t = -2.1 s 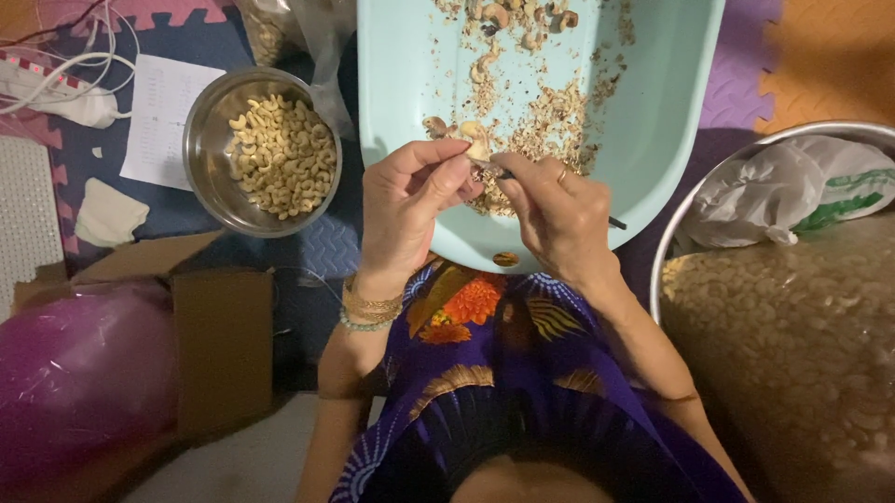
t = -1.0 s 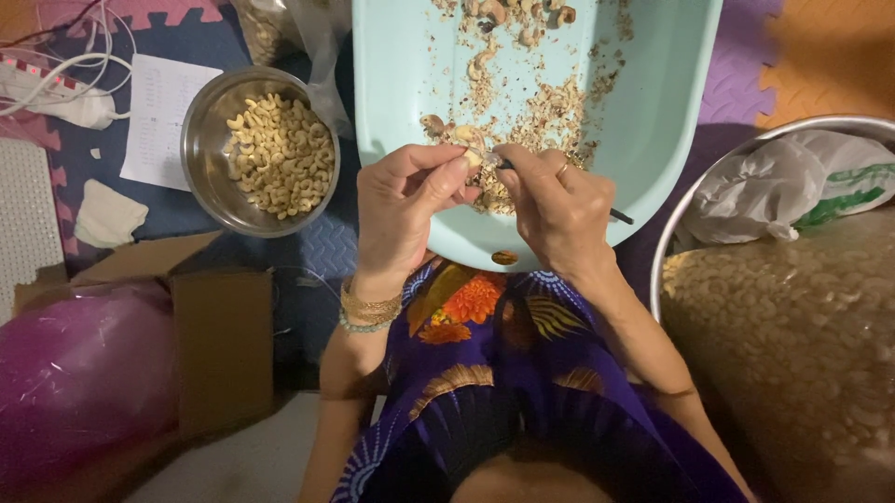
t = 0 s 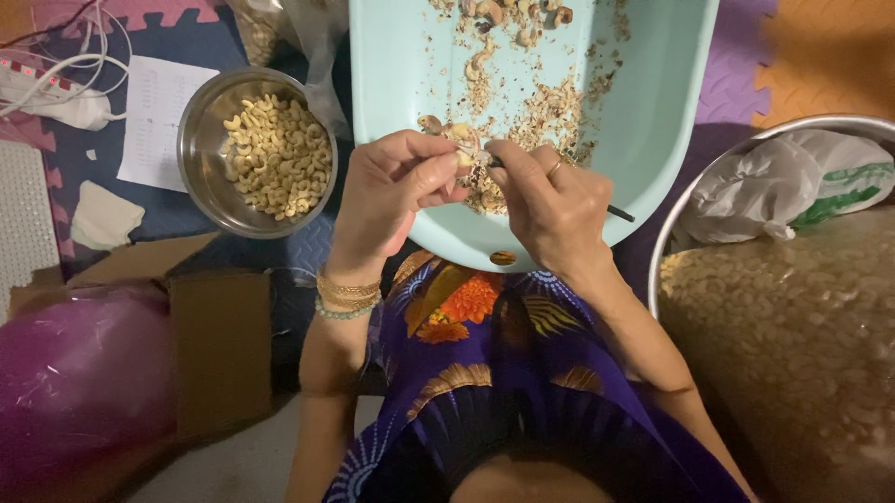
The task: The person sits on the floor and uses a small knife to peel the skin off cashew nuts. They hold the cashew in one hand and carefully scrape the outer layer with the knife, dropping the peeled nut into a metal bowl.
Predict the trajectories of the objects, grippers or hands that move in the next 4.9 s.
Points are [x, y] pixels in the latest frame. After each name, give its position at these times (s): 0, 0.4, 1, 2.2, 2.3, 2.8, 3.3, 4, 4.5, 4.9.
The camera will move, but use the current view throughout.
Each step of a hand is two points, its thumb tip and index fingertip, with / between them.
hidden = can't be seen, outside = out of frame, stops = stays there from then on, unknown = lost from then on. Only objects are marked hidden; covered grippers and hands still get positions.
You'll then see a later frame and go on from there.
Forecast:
cashew nut: [464, 145] [467, 138] [487, 164] [485, 145] [485, 145] [481, 145] [476, 145] [483, 148] stops
small black-handled knife: [495, 162] [502, 166] [519, 164] [524, 154] [524, 154] [542, 160] [502, 169] stops
left hand: [459, 159]/[460, 151] [466, 165]/[466, 132] [488, 180]/[488, 167] [486, 169]/[486, 161] [487, 170]/[487, 162] [474, 166]/[478, 156] [469, 167]/[462, 153] [482, 171]/[470, 160] stops
right hand: [504, 162]/[490, 145] [496, 173]/[485, 159] [508, 175]/[505, 145] [498, 152]/[489, 143] [498, 154]/[488, 149] [527, 173]/[519, 134] [504, 177]/[497, 161] [510, 167]/[499, 157] [505, 170]/[498, 160] [509, 170]/[497, 165]

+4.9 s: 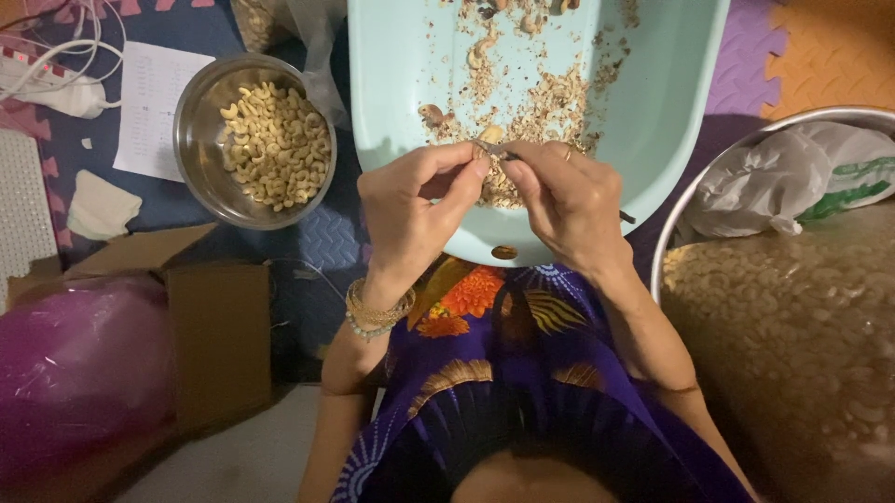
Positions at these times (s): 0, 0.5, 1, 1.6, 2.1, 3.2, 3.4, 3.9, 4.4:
cashew nut: [489, 137] [490, 136] [490, 137] [501, 153] [513, 157] [494, 139] [490, 137] [495, 140] [492, 133]
small black-handled knife: [508, 155] [508, 153] [511, 154] [538, 136] [545, 139] [553, 141] [555, 137] [547, 143] [518, 160]
left hand: [483, 159]/[474, 147] [484, 159]/[473, 148] [486, 162]/[478, 149] [495, 173]/[496, 148] [499, 182]/[496, 157] [497, 157]/[493, 116] [487, 148]/[487, 107] [486, 153]/[493, 107] [477, 146]/[487, 106]
right hand: [512, 162]/[500, 156] [512, 158]/[499, 155] [512, 160]/[502, 149] [508, 147]/[503, 128] [503, 169]/[505, 134] [510, 146]/[509, 142] [522, 137]/[516, 123] [543, 146]/[525, 119] [523, 168]/[513, 145]

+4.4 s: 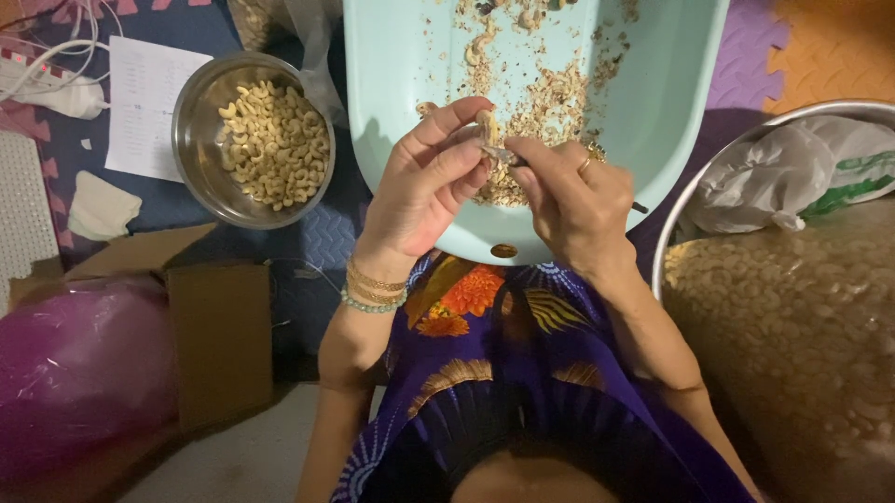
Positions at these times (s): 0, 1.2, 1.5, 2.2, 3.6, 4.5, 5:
cashew nut: [489, 131] [501, 153] [494, 144] [492, 139] [485, 127] [501, 148] [496, 150]
small black-handled knife: [516, 159] [528, 142] [523, 156] [517, 166] [520, 148] [538, 148] [557, 137]
left hand: [475, 145]/[485, 104] [485, 156]/[493, 122] [477, 150]/[486, 114] [475, 150]/[483, 112] [472, 153]/[476, 110] [494, 164]/[499, 146] [484, 169]/[484, 153]
right hand: [522, 167]/[511, 144] [536, 145]/[524, 127] [532, 161]/[516, 143] [524, 173]/[515, 150] [534, 158]/[515, 144] [514, 156]/[508, 145] [546, 154]/[541, 121]

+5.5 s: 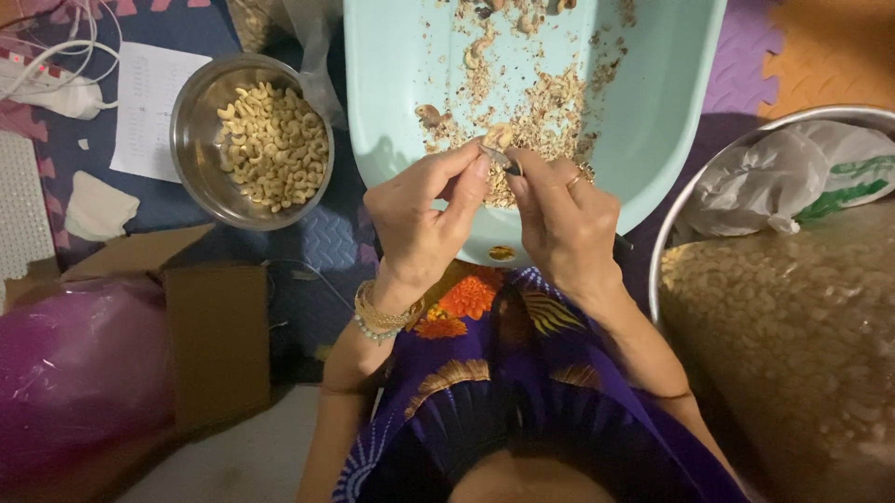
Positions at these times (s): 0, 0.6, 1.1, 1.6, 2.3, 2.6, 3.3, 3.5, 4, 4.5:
small black-handled knife: [512, 166] [536, 131] [513, 161] [543, 146] [542, 158] [515, 173] [516, 174] [515, 172] [514, 167] [512, 164]
left hand: [483, 160]/[478, 145] [490, 165]/[487, 147] [483, 159]/[477, 146] [486, 164]/[484, 146] [487, 168]/[490, 157] stops
right hand: [523, 178]/[512, 154] [547, 142]/[530, 128] [525, 170]/[509, 149] [529, 148]/[518, 128] [546, 161]/[529, 140] [523, 183]/[514, 165] [523, 180]/[514, 170] [521, 179]/[513, 169] [525, 175]/[517, 154] [520, 162]/[517, 141]

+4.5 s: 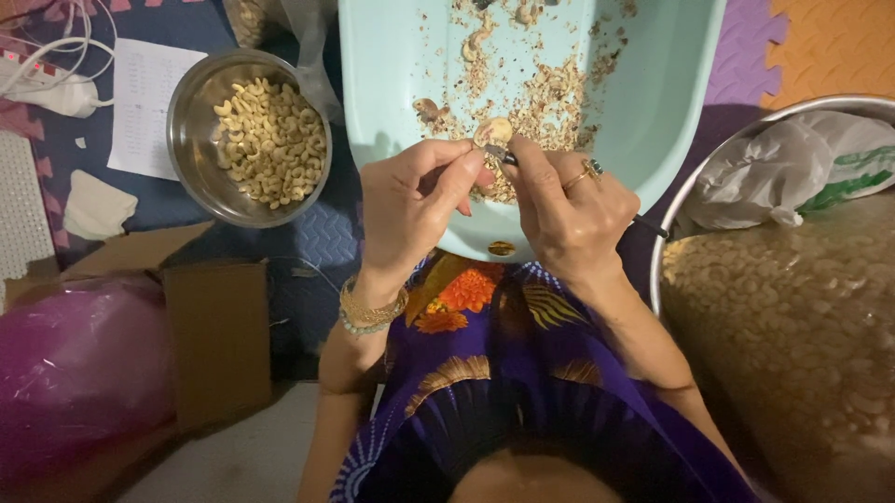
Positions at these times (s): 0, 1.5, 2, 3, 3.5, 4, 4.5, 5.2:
cashew nut: [492, 133] [504, 165] [482, 148] [479, 139] [475, 133] [483, 141] [494, 156] [485, 143]
small black-handled knife: [510, 159] [539, 154] [547, 151] [505, 158] [498, 154] [520, 123] [534, 147] [513, 166]
left hand: [480, 155]/[483, 154] [491, 175]/[501, 157] [477, 164]/[480, 143] [475, 155]/[471, 141] [470, 153]/[465, 138] [477, 165]/[481, 145] [490, 169]/[491, 151] [482, 162]/[475, 141]
right hand: [518, 157]/[516, 136] [524, 160]/[524, 156] [531, 155]/[526, 136] [513, 168]/[501, 155] [507, 163]/[497, 155] [526, 131]/[511, 130] [507, 155]/[505, 145] [520, 178]/[510, 162]

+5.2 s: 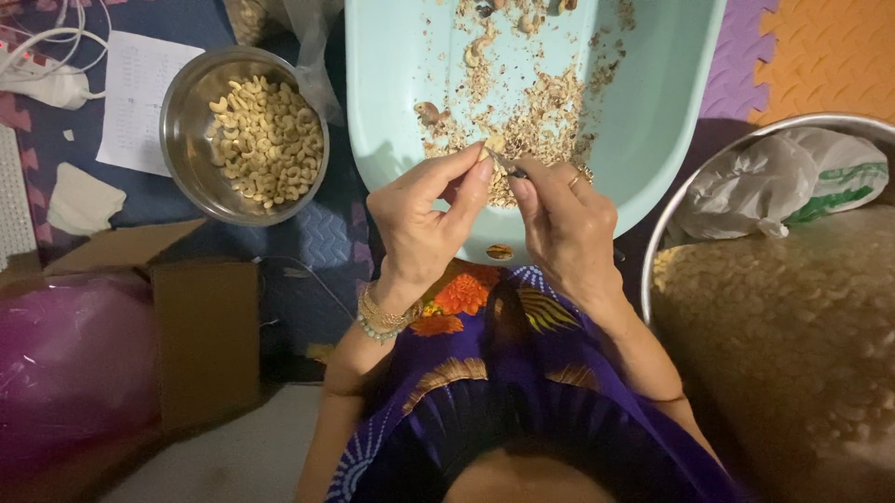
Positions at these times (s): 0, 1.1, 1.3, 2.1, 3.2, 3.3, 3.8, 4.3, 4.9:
cashew nut: [491, 147] [505, 163] [504, 164] [498, 156] [493, 142] stops
small black-handled knife: [516, 170] [546, 151] [547, 152] [540, 159] [519, 177] [519, 175] [518, 173] [514, 172] [527, 171]
left hand: [487, 165]/[481, 144] [493, 180]/[503, 153] [491, 185]/[502, 170] [495, 170]/[507, 141] [480, 158]/[482, 120] [478, 160]/[482, 120] [484, 164]/[484, 124] [482, 162]/[482, 126] [483, 167]/[483, 131]
right hand: [522, 182]/[513, 167] [517, 164]/[518, 169] [519, 159]/[520, 165] [504, 168]/[507, 144] [524, 187]/[518, 164] [526, 186]/[520, 163] [529, 182]/[519, 161] [527, 180]/[516, 159] [536, 180]/[526, 161]

